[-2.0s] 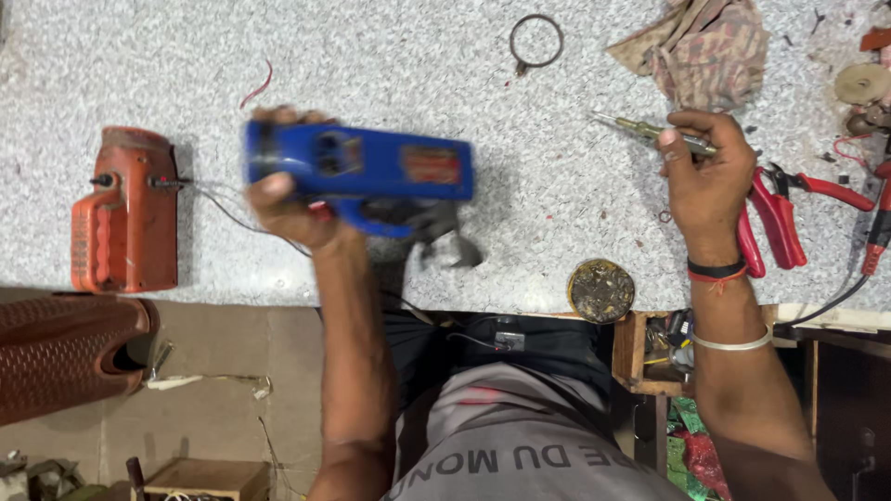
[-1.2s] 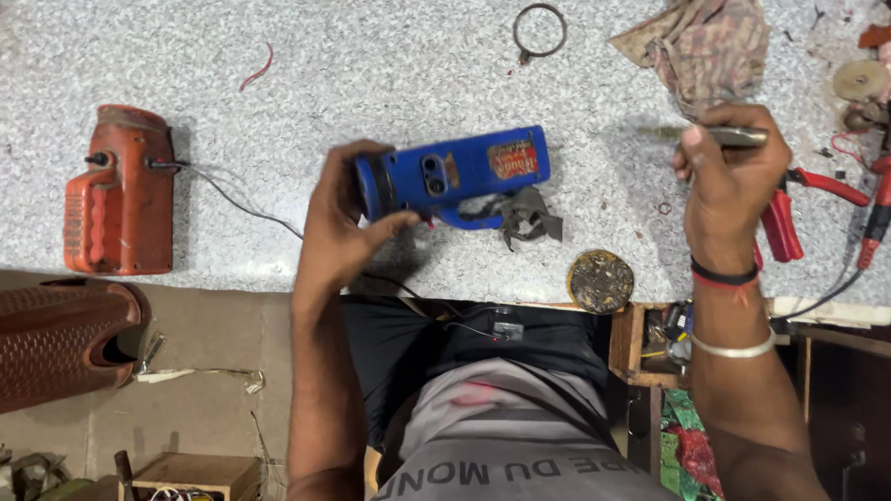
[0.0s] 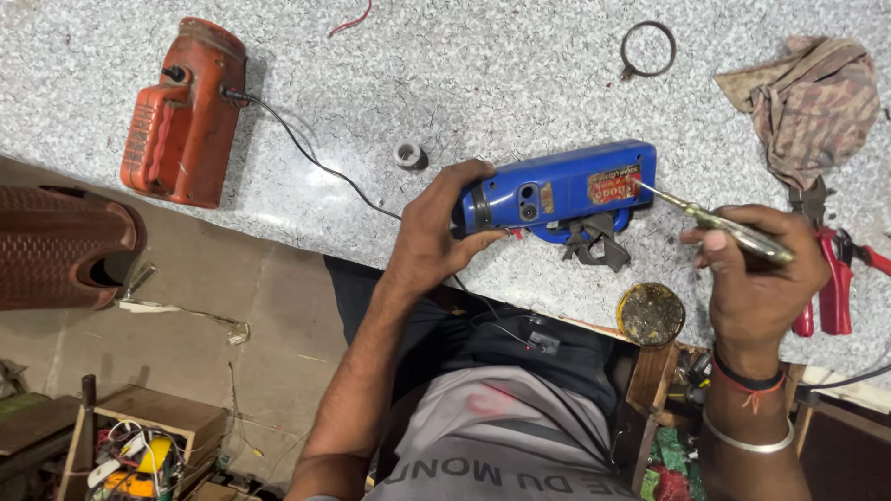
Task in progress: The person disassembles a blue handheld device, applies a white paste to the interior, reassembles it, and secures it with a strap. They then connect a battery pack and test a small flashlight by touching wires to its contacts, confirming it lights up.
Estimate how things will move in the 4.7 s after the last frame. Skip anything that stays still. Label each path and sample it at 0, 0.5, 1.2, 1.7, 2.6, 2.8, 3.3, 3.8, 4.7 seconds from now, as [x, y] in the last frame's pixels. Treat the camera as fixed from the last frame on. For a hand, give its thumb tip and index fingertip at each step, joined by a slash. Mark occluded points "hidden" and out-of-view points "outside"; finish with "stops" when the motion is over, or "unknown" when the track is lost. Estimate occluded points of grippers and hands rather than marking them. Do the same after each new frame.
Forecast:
blue flashlight: [554, 188] [561, 177] [565, 169] [541, 167] [520, 136] [534, 143] [522, 147] [517, 138] [567, 134]
tester screwdriver: [717, 223] [555, 200] [513, 199] [545, 175] [602, 132] [612, 151] [613, 146] [601, 137] [667, 152]
dark grey fabric strap: [594, 241] hidden hidden hidden [502, 203] [504, 207] [504, 208] [505, 203] [513, 207]
left hand: [511, 242]/[488, 168] [518, 241]/[495, 170] [518, 238]/[493, 167] [516, 222]/[490, 153] [539, 184]/[569, 114] [540, 191]/[576, 123] [533, 195]/[568, 128] [528, 186]/[566, 123] [584, 183]/[610, 117]
right hand: [704, 228]/[720, 219] [540, 206]/[559, 187] [504, 215]/[520, 198] [517, 220]/[521, 170] [592, 156]/[593, 131] [616, 135]/[597, 197] [591, 158]/[605, 130] [589, 159]/[598, 131] [632, 163]/[620, 159]

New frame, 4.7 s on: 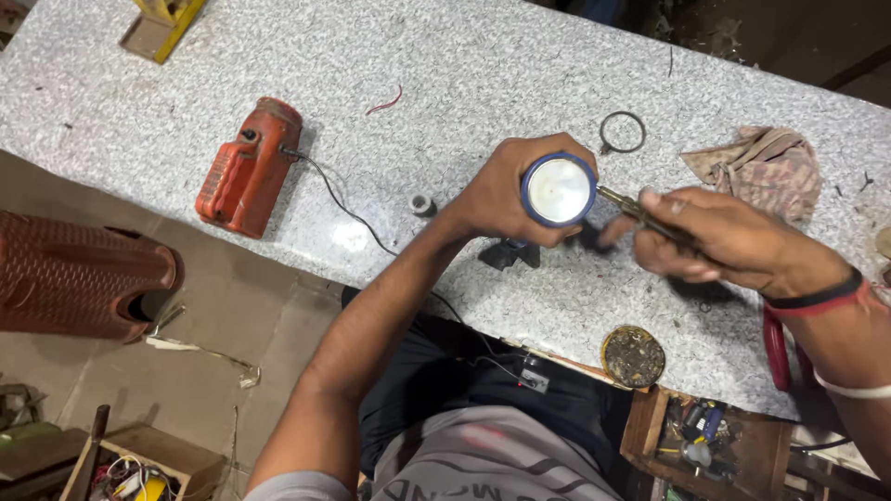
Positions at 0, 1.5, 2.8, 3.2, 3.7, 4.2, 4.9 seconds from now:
blue flashlight: [555, 195] [539, 218] [532, 200] [526, 198] stops
tester screwdriver: [647, 216] [619, 228] [616, 202] [608, 197] [612, 191] [634, 195] [623, 195]
left hand: [571, 237]/[591, 183] [551, 254]/[579, 199] [556, 233]/[567, 178] [552, 233]/[563, 176] stops
right hand: [616, 224]/[609, 222] [612, 210]/[594, 261] [631, 191]/[607, 229] [630, 178]/[613, 218] [626, 185]/[623, 207] [634, 212]/[639, 203] [625, 203]/[622, 195]

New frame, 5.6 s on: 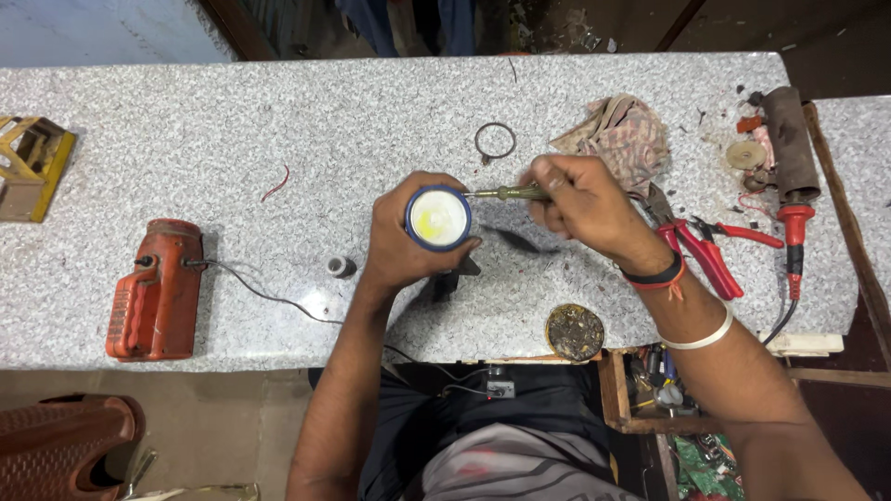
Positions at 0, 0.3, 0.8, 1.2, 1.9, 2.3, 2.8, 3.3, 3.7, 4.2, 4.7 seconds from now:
blue flashlight: [439, 223] [439, 222] [443, 219] [453, 223] [469, 200] [476, 188] [474, 220] [489, 199] [429, 212] [435, 224] [491, 212]
tester screwdriver: [518, 192] [517, 190] [524, 183] [526, 193] [548, 183] [554, 185] [623, 239] [611, 245] [604, 240] [606, 247] [606, 247]
black tape strip: hidden hidden hidden hidden hidden hidden hidden hidden [396, 199] [423, 217] [461, 202]
dark grey fabric strap: [451, 278] [450, 280] [450, 279] [450, 286] [453, 272] [453, 267] [455, 268] [456, 269] [512, 252] [557, 234] [603, 216]
left hand: [476, 246]/[461, 192] [476, 243]/[460, 191] [480, 243]/[462, 186] [491, 248]/[471, 189] [509, 239]/[491, 165] [514, 227]/[499, 156] [546, 235]/[548, 200] [524, 214]/[522, 151] [424, 215]/[374, 165] [430, 237]/[380, 203] [432, 216]/[428, 186]
right hand: [535, 168]/[522, 191] [538, 161]/[521, 192] [529, 189]/[519, 179] [537, 185]/[522, 190] [552, 181]/[543, 181] [550, 200]/[549, 181] [620, 249]/[632, 237] [606, 258]/[615, 240] [593, 250]/[603, 228] [459, 268]/[445, 206] [513, 239]/[519, 200]

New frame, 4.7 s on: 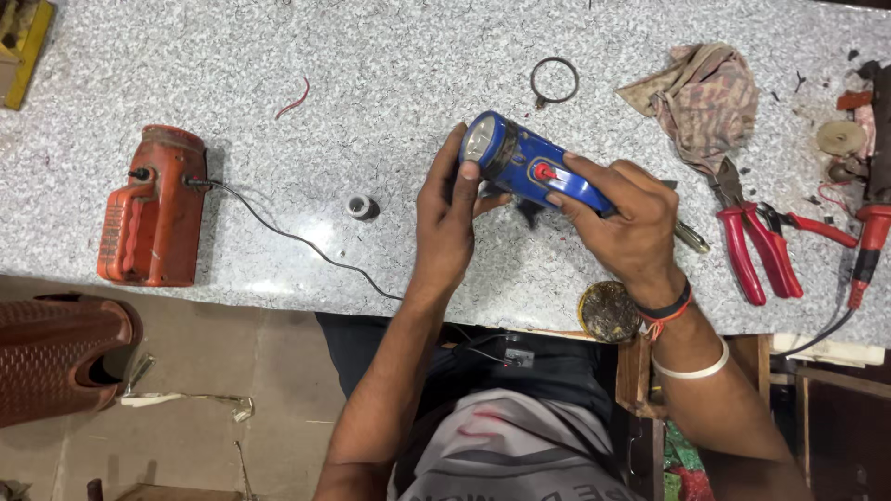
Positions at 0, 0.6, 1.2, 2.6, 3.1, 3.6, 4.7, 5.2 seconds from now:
blue flashlight: [535, 166] [532, 168] [571, 138] [599, 140] [622, 176] [621, 186] [596, 171] [557, 172]
black tape strip: [503, 149] [496, 147] [545, 99] [585, 105] [630, 111] [599, 102] hidden [507, 157]
dark grey fabric strap: [664, 188] [658, 187] hidden hidden hidden hidden hidden [683, 188]
left hand: [469, 162]/[465, 125] [482, 181]/[485, 162] [516, 147]/[504, 141] [541, 92]/[536, 98] [571, 110]/[573, 117] [513, 95]/[512, 99] [590, 95]/[580, 100] [533, 174]/[479, 145]
right hand: [553, 199]/[570, 156] [546, 198]/[561, 157] [584, 159]/[603, 132] [625, 163]/[638, 134] [654, 158]/[619, 158] [644, 164]/[607, 161] [602, 171]/[615, 148] [571, 185]/[587, 162]

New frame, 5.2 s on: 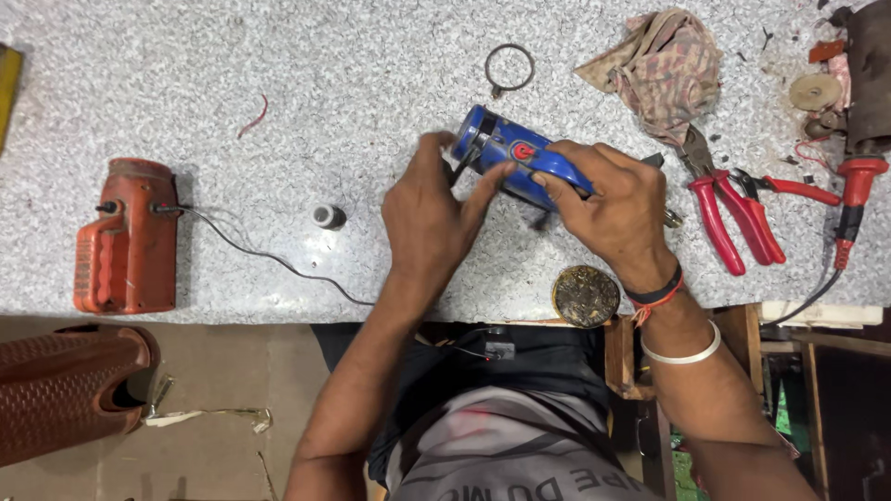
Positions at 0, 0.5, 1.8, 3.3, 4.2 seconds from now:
blue flashlight: [523, 160] [560, 156] [523, 158] [540, 174] [533, 174]
black tape strip: [471, 150] [456, 147] [184, 167] hidden hidden
dark grey fabric strap: [650, 163] hidden hidden [614, 142] [598, 174]
left hand: [499, 165]/[442, 142] [445, 155]/[425, 181] [199, 181]/[190, 158] [596, 146]/[573, 121] [572, 180]/[573, 144]
right hand: [539, 171]/[552, 147] [581, 163]/[589, 137] [536, 163]/[547, 140] unknown

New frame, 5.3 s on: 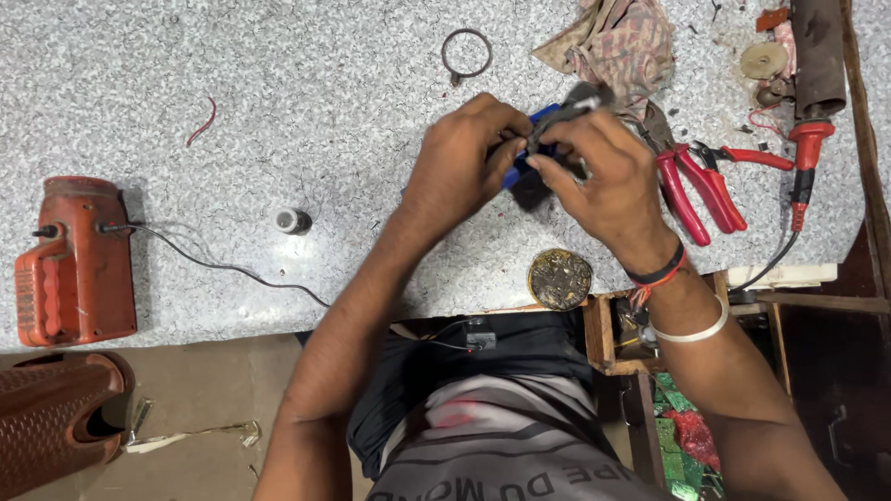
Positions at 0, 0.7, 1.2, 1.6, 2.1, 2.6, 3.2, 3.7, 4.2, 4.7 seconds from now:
blue flashlight: [508, 160] [489, 185] [490, 180] [487, 181] [490, 181] [486, 184] [484, 189] [490, 179] [489, 178] [482, 183]
dark grey fabric strap: [564, 114] [554, 101] [545, 93] [558, 81] [538, 92] [550, 93] [549, 84] [536, 94] [523, 103] [524, 104]
left hand: [522, 145]/[522, 133] [527, 141]/[526, 124] [517, 126]/[521, 104] [515, 131]/[509, 110] [528, 142]/[520, 124] [530, 145]/[521, 119] [527, 146]/[512, 116] [508, 137]/[503, 122] [510, 145]/[500, 126] [508, 136]/[498, 124]
right hand: [532, 164]/[550, 140] [540, 150]/[552, 136] [538, 145]/[544, 128] [532, 151]/[544, 132] [527, 146]/[542, 132] [533, 147]/[548, 140] [535, 147]/[544, 135] [541, 137]/[551, 103] [536, 134]/[542, 125] [511, 150]/[527, 128]

